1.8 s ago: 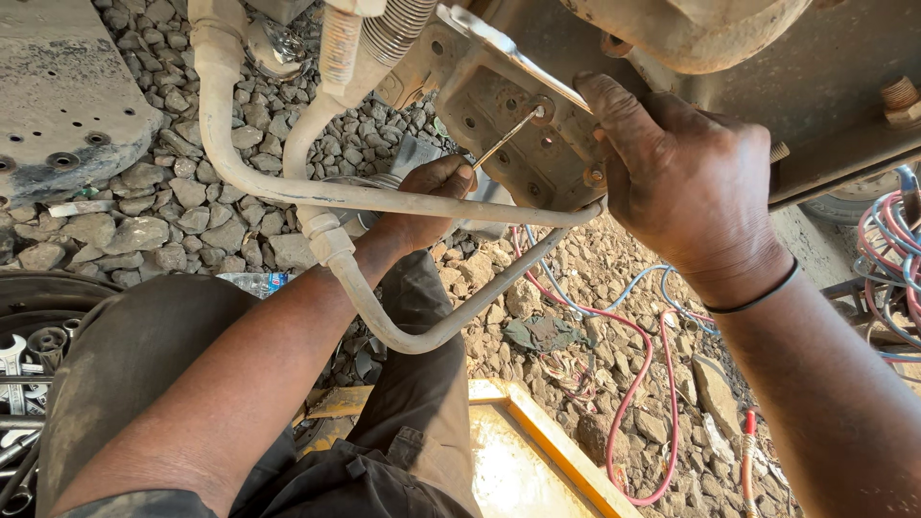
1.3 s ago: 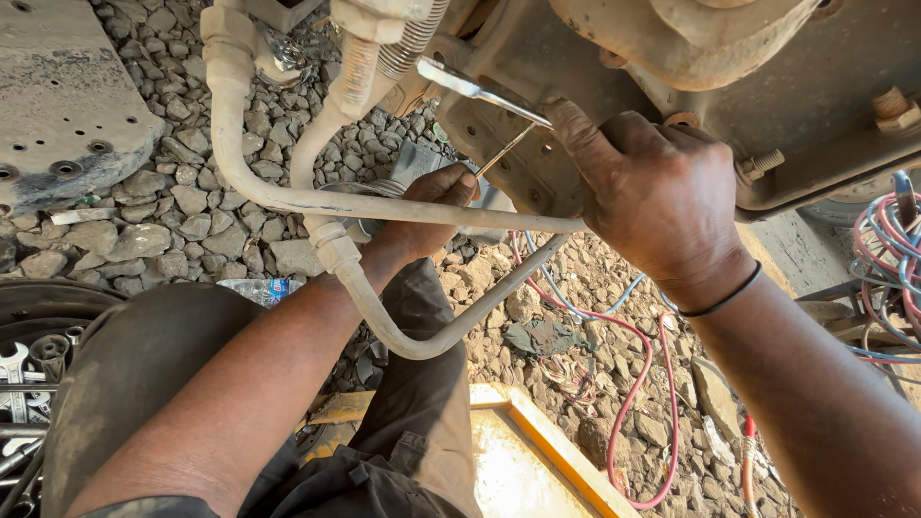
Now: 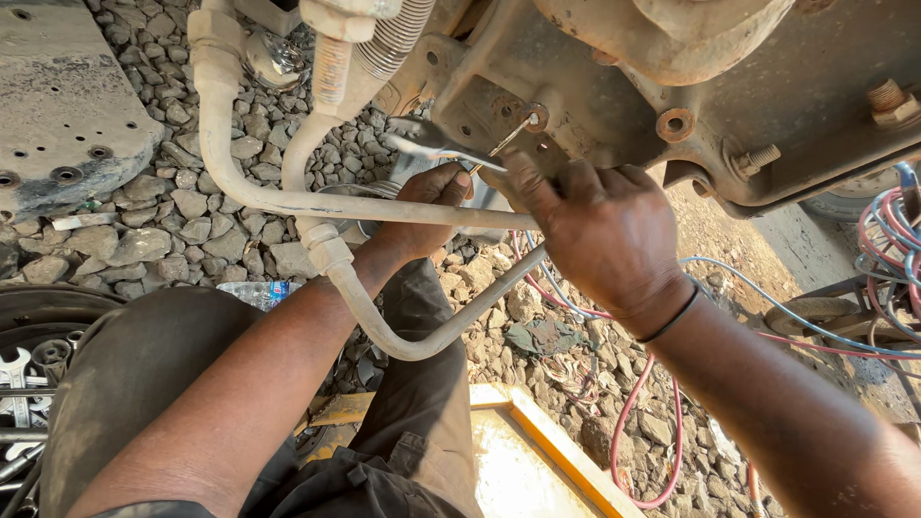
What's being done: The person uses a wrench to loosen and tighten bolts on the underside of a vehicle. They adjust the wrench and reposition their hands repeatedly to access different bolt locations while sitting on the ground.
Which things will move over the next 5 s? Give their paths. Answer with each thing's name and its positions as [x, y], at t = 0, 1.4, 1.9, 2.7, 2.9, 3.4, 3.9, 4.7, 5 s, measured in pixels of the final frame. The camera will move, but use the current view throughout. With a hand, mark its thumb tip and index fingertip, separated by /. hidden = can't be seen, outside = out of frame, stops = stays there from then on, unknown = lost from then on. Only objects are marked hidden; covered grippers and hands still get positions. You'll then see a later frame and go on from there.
silver open-ended wrench: [475, 160] [485, 146] [485, 174] [486, 170] [525, 137] [479, 149] [469, 159] [467, 139] [510, 131]
right hand: [537, 177]/[533, 151] [561, 175]/[561, 160] [551, 211]/[528, 171] [548, 218]/[527, 168] [567, 189]/[563, 155] [549, 173]/[533, 132] [541, 174]/[520, 133] [547, 171]/[532, 130] [569, 173]/[563, 145]

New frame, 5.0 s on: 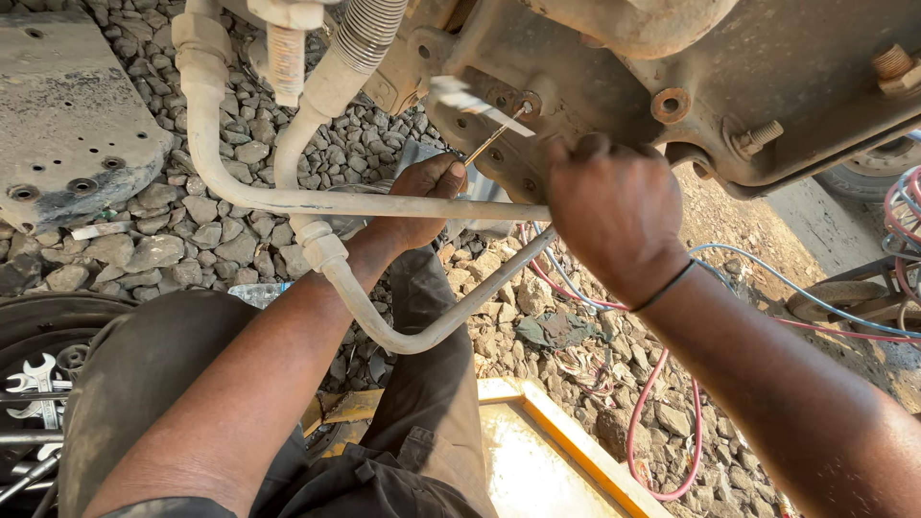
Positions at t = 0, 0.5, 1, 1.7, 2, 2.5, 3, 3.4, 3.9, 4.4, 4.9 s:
silver open-ended wrench: [501, 118] [499, 122] [500, 125] [461, 134] [486, 132] [503, 123] [510, 118] [469, 121] [473, 122] [489, 110] [504, 124]
green-handled screwdriver: [471, 158] [471, 158] [471, 162] [471, 164] [473, 161] [474, 162] [476, 163] [481, 167] [491, 173] [495, 177] [504, 179]
left hand: [463, 166]/[457, 189] [465, 168]/[458, 192] [466, 169]/[459, 196] [468, 173]/[460, 200] [468, 171]/[459, 198] [469, 169]/[459, 199] [469, 170]/[461, 202] [476, 180]/[471, 211] [489, 194]/[486, 214] [492, 193]/[496, 211] [502, 199]/[503, 215]
right hand: [562, 158]/[556, 130] [559, 155]/[557, 141] [550, 152]/[551, 131] [532, 151]/[518, 116] [556, 153]/[556, 143] [554, 153]/[555, 144] [558, 162]/[558, 162] [541, 152]/[540, 145] [547, 154]/[536, 137] [556, 152]/[544, 137] [564, 162]/[573, 168]

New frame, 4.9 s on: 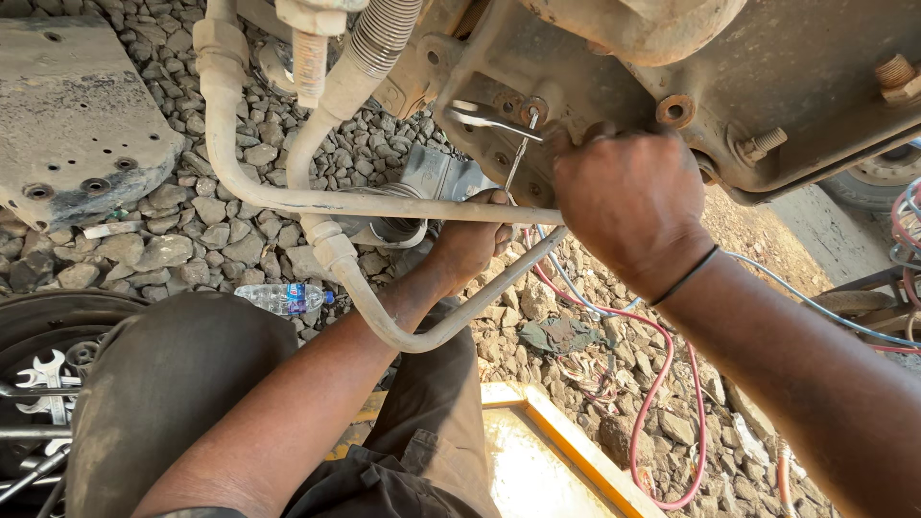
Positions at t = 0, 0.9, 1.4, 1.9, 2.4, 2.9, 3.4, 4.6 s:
silver open-ended wrench: [511, 128] [537, 360] [490, 357] [444, 360] [492, 376] [479, 379] [470, 369] [382, 330]
green-handled screwdriver: [509, 183] [493, 161] [494, 123] [422, 234] [289, 382] [58, 327] outside hidden
left hand: [507, 203]/[508, 219] [493, 176]/[484, 208] [534, 123]/[523, 141] [439, 239]/[426, 260] [329, 376]/[297, 371] [31, 400]/[69, 408] [15, 394]/[42, 383] [462, 157]/[443, 161]
right hand: [569, 166]/[578, 172] [519, 382]/[513, 373] [478, 385]/[474, 373] [439, 385]/[431, 373] [479, 390]/[472, 377] [468, 398]/[458, 383] [459, 388]/[450, 373] [369, 361]/[365, 348]

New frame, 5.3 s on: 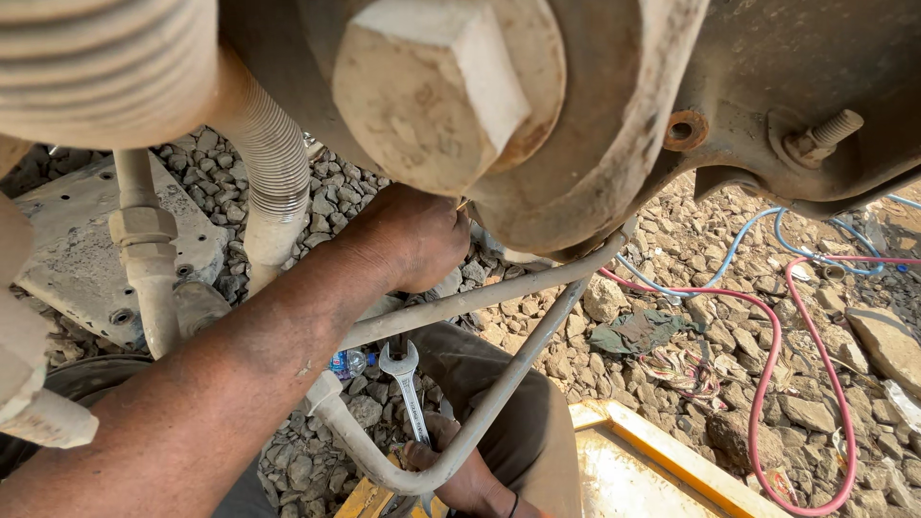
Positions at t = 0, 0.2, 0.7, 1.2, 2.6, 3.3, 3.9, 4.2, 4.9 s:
silver open-ended wrench: [416, 414] [415, 416] [411, 420] [418, 415] [413, 419] [412, 417] [410, 419] [394, 372] [342, 408]
green-handled screwdriver: [460, 204] [462, 201] [338, 220] [480, 180] [487, 171] [488, 175] [490, 172] [489, 170] hidden
left hand: [461, 218]/[439, 221] [455, 210]/[433, 216] [482, 190]/[457, 205] [477, 183]/[464, 199] [480, 170]/[478, 181] [477, 177]/[481, 179] [477, 178]/[492, 178] [473, 182]/[493, 185] [463, 186]/[472, 177]
right hand: [406, 448]/[409, 437] [409, 450]/[410, 435] [410, 449]/[411, 436] [419, 451]/[419, 440] [420, 458]/[420, 453] [419, 454]/[418, 452] [411, 440]/[409, 442] [398, 400]/[404, 408] [352, 435]/[350, 418]

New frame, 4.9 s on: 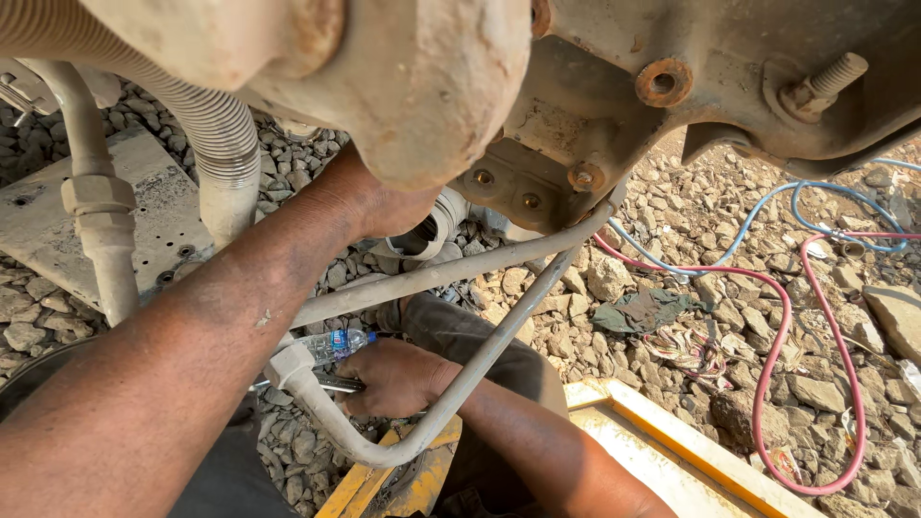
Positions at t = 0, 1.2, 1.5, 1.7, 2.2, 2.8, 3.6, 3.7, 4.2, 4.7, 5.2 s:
silver open-ended wrench: [331, 384] [352, 345] [348, 391] [356, 397] [359, 327] [357, 360] [362, 331] [366, 328] [362, 362] [363, 377] [379, 387]
left hand: [445, 157]/[456, 148] [445, 178]/[454, 171] [438, 183]/[451, 178] [436, 188]/[444, 184] [451, 162]/[456, 173] [459, 158]/[451, 165] [458, 164]/[466, 160] [462, 162]/[470, 157] [472, 157]/[472, 161] [465, 156]/[457, 165] [462, 160]/[481, 137]
right hand: [340, 410]/[339, 393] [353, 376]/[361, 361] [339, 417]/[325, 387] [343, 422]/[336, 392] [347, 351]/[346, 337] [368, 389]/[350, 361] [358, 355]/[348, 331] [363, 352]/[356, 336] [377, 389]/[356, 360] [366, 407]/[353, 375] [368, 409]/[355, 381]

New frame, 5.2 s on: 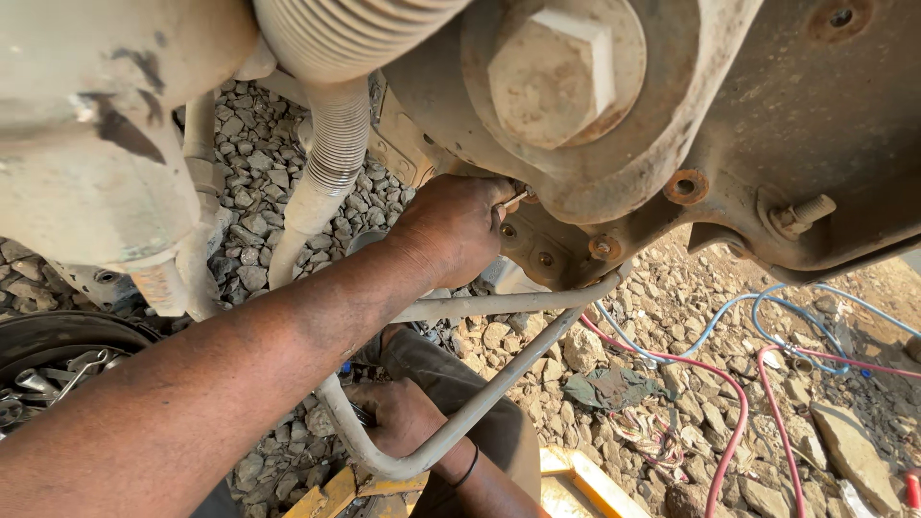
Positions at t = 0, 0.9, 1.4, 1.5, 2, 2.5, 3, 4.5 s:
silver open-ended wrench: [360, 414] [375, 349] [352, 375] [368, 354] [340, 249] [351, 381] [364, 359] [330, 252]
green-handled screwdriver: [502, 204] [502, 202] [499, 200] [501, 198] [401, 212] [499, 202] stops
right hand: [345, 435]/[337, 404] [356, 362]/[366, 357] [340, 386]/[332, 360] [355, 369]/[359, 356] [362, 349]/[360, 357] [331, 391]/[330, 361] [352, 372]/[352, 351] [352, 353]/[350, 346]

